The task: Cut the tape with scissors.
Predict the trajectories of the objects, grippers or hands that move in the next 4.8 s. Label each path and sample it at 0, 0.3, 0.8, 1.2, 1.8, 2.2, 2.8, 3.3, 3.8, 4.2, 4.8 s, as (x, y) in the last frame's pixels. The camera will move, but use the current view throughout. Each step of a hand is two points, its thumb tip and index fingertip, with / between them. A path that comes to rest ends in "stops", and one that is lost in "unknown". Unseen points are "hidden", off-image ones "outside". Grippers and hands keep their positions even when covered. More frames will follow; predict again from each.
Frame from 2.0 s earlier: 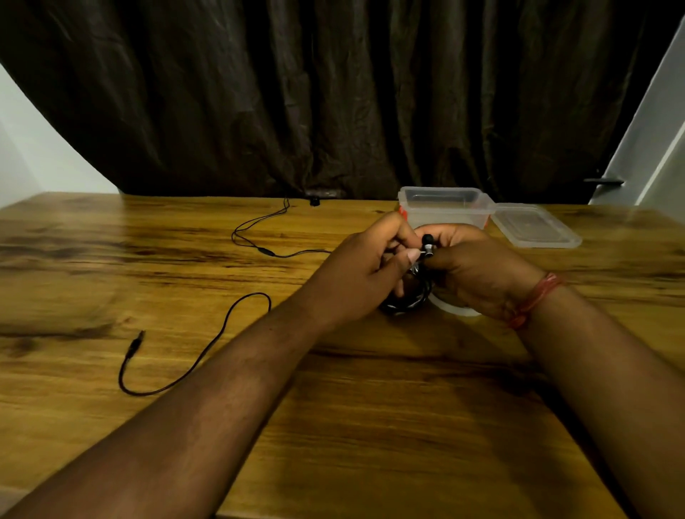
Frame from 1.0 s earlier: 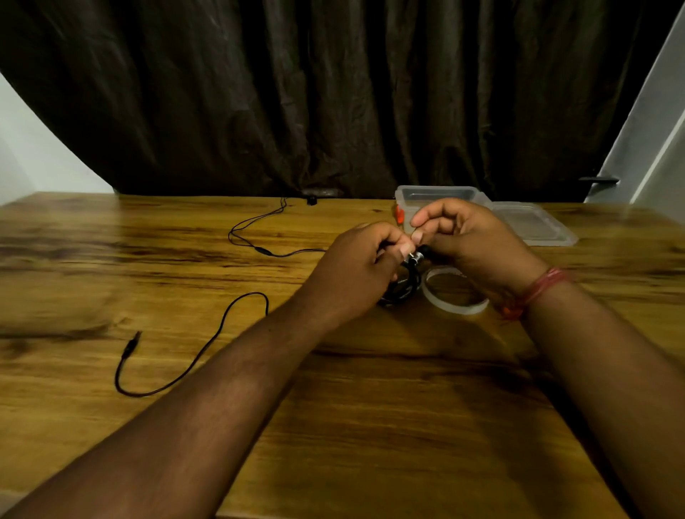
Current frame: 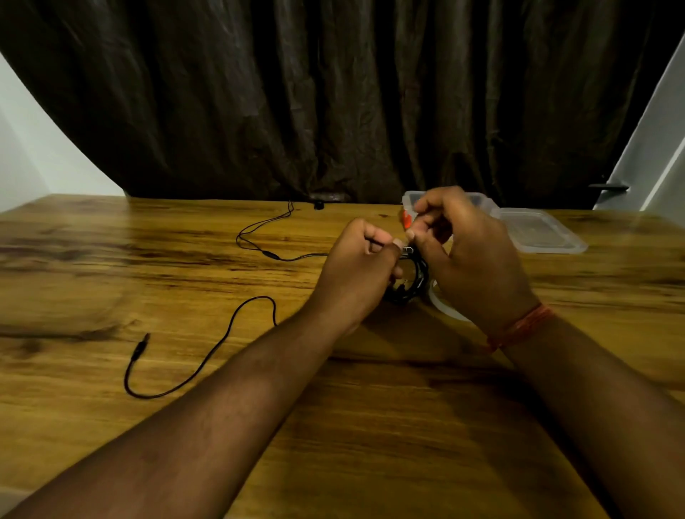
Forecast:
black earphones with silver tips: (408, 278) (392, 280) (382, 273) (392, 277) (395, 304) (396, 301) (408, 306) (398, 312) stops
black earphone cable: (262, 296) (262, 296) (262, 296) (262, 296) (262, 296) (262, 296) (262, 296) (262, 296) (262, 296) (262, 296) (318, 307)
left hand: (400, 238)/(394, 240) (383, 247)/(385, 240) (373, 245)/(379, 237) (391, 232)/(394, 242) (368, 283)/(385, 276) (386, 274)/(388, 267) (387, 282)/(400, 282) (373, 243)/(386, 251) (340, 211)/(344, 213) (210, 308)/(239, 299) (144, 381)/(144, 377)
right hand: (415, 230)/(416, 208) (394, 243)/(389, 231) (394, 254)/(378, 238) (404, 263)/(403, 246) (402, 286)/(405, 278) (399, 290)/(406, 284) (417, 277)/(411, 284) (433, 251)/(424, 259) (460, 225)/(454, 222) (445, 231)/(439, 222) (128, 413)/(140, 376)

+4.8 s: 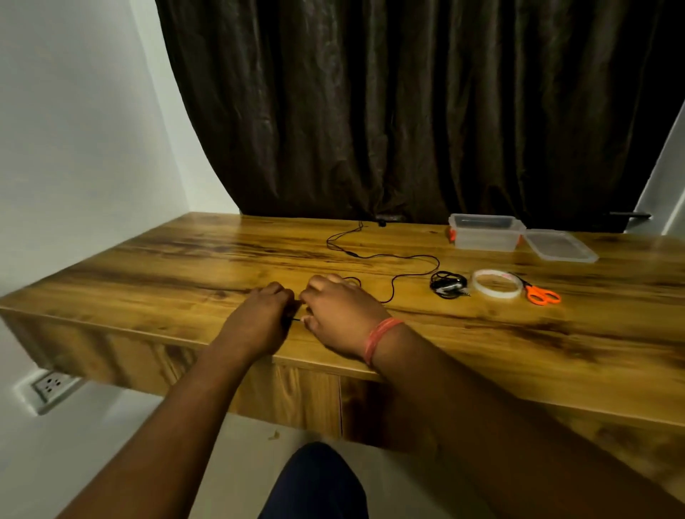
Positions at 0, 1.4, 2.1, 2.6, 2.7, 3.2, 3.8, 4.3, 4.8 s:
black earphone cable: (392, 280) (381, 245) (395, 245) (396, 256) (398, 258) (380, 232) (399, 258) (381, 238) (399, 260)
left hand: (293, 311)/(291, 311) (381, 220)/(391, 219) (398, 228)/(411, 222) (399, 242)/(412, 245) (405, 244)/(417, 248) (382, 217)/(391, 210) (405, 242)/(417, 246) (383, 223)/(394, 216) (408, 244)/(419, 249)
right hand: (302, 314)/(302, 300) (392, 248)/(389, 251) (409, 247)/(402, 248) (406, 243)/(404, 243) (417, 233)/(414, 233) (388, 260)/(388, 267) (419, 230)/(415, 232) (393, 258)/(393, 262) (419, 233)/(415, 233)

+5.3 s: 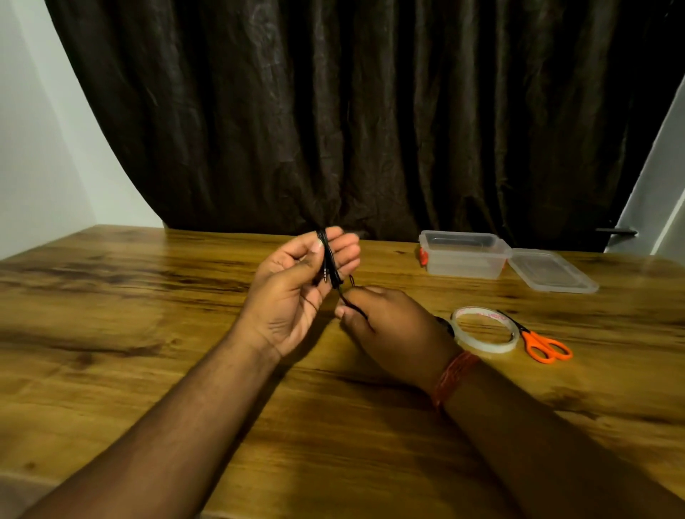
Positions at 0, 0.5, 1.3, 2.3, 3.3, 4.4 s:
black earphone cable: (329, 262) (363, 311) (322, 265) (331, 269) (350, 289) (357, 295)
left hand: (322, 248)/(338, 232) (364, 307)/(379, 310) (318, 250)/(331, 242) (322, 258)/(340, 248) (346, 266)/(356, 281) (350, 266)/(360, 278)
right hand: (338, 309)/(341, 317) (381, 266)/(366, 264) (323, 312)/(328, 316) (336, 309)/(339, 314) (366, 274)/(353, 269) (367, 283)/(367, 275)

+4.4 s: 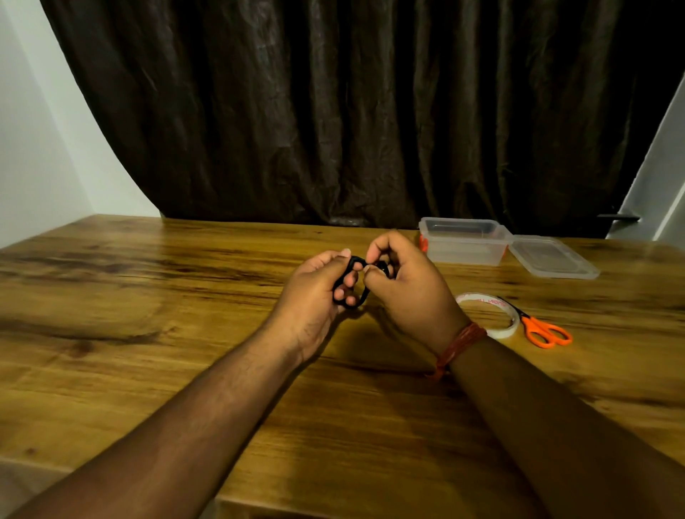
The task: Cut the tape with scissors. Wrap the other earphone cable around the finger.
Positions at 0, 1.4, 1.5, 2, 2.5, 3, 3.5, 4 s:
black earphone cable: (355, 281) (365, 287) (366, 286) (362, 283) (364, 278) (363, 265) (367, 264) (374, 268)
roll of clear tape: (487, 316) (487, 316) (487, 314) (468, 283) (414, 282) (410, 286) (410, 292) (407, 297)
left hand: (348, 252)/(358, 264) (348, 263)/(367, 257) (348, 262)/(368, 258) (357, 268)/(375, 262) (395, 291)/(384, 262) (399, 289)/(398, 280) (389, 291)/(392, 295) (389, 293)/(387, 304)
right hand: (365, 269)/(366, 261) (482, 271)/(477, 272) (484, 316)/(479, 314) (467, 296)/(465, 293) (407, 311)/(404, 303) (408, 299)/(400, 296) (413, 293)/(398, 291) (407, 298)/(396, 287)

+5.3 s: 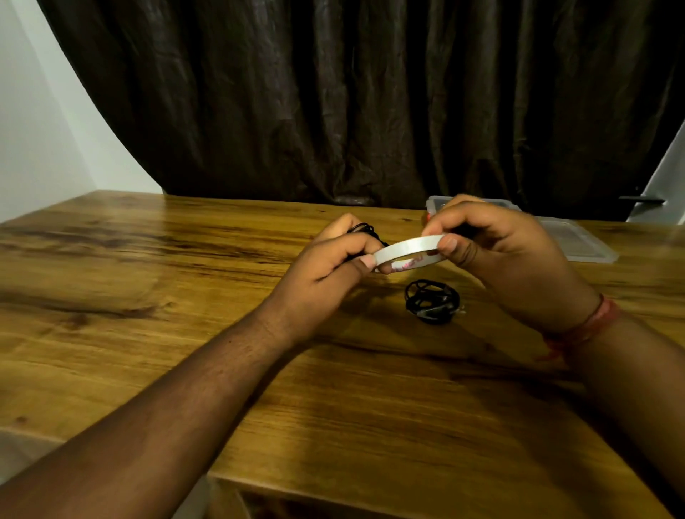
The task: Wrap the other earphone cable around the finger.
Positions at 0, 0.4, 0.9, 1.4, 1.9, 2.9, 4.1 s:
black earphone cable: (366, 233) (370, 235) (377, 243) (387, 254) (390, 256) (388, 249) (353, 229)
roll of clear tape: (410, 254) (407, 258) (397, 276) (400, 276) (405, 274) (401, 271) (413, 239)
left hand: (376, 253)/(391, 267) (375, 255)/(384, 276) (379, 260)/(379, 281) (384, 269)/(386, 290) (387, 269)/(386, 292) (378, 273)/(396, 273) (381, 248)/(376, 246)
right hand: (433, 240)/(419, 239) (430, 245)/(415, 244) (408, 268)/(393, 275) (410, 267)/(396, 277) (412, 267)/(400, 276) (420, 262)/(408, 268) (400, 270)/(406, 258)

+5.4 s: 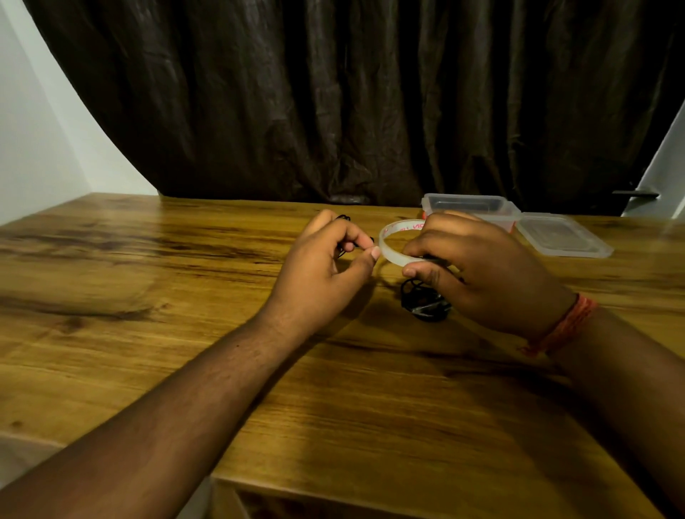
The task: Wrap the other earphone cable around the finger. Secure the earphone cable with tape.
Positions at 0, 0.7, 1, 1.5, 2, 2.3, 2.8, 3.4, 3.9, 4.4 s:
black earphone cable: (342, 230) (343, 232) (340, 219) (335, 233) (338, 235) (342, 241) stops
roll of clear tape: (409, 243) (411, 245) (407, 240) (410, 240) (396, 252) (380, 281) (379, 287) (367, 292) stops
orange-handled scissors: hidden hidden (548, 316) (548, 316) (548, 316) (548, 316) (545, 308) (516, 302) (446, 237) (429, 248)
left hand: (377, 248)/(372, 246) (362, 239)/(367, 244) (348, 229)/(355, 233) (322, 217)/(336, 222) (318, 213)/(334, 220) (325, 220)/(338, 229) (325, 223)/(344, 234) stops
right hand: (405, 262)/(404, 257) (423, 253)/(418, 256) (437, 244)/(429, 255) (446, 241)/(430, 252) (431, 264)/(415, 268) (465, 234)/(452, 234) (536, 305)/(559, 305) (525, 306)/(525, 296) (448, 264)/(433, 237) (430, 267)/(414, 231)

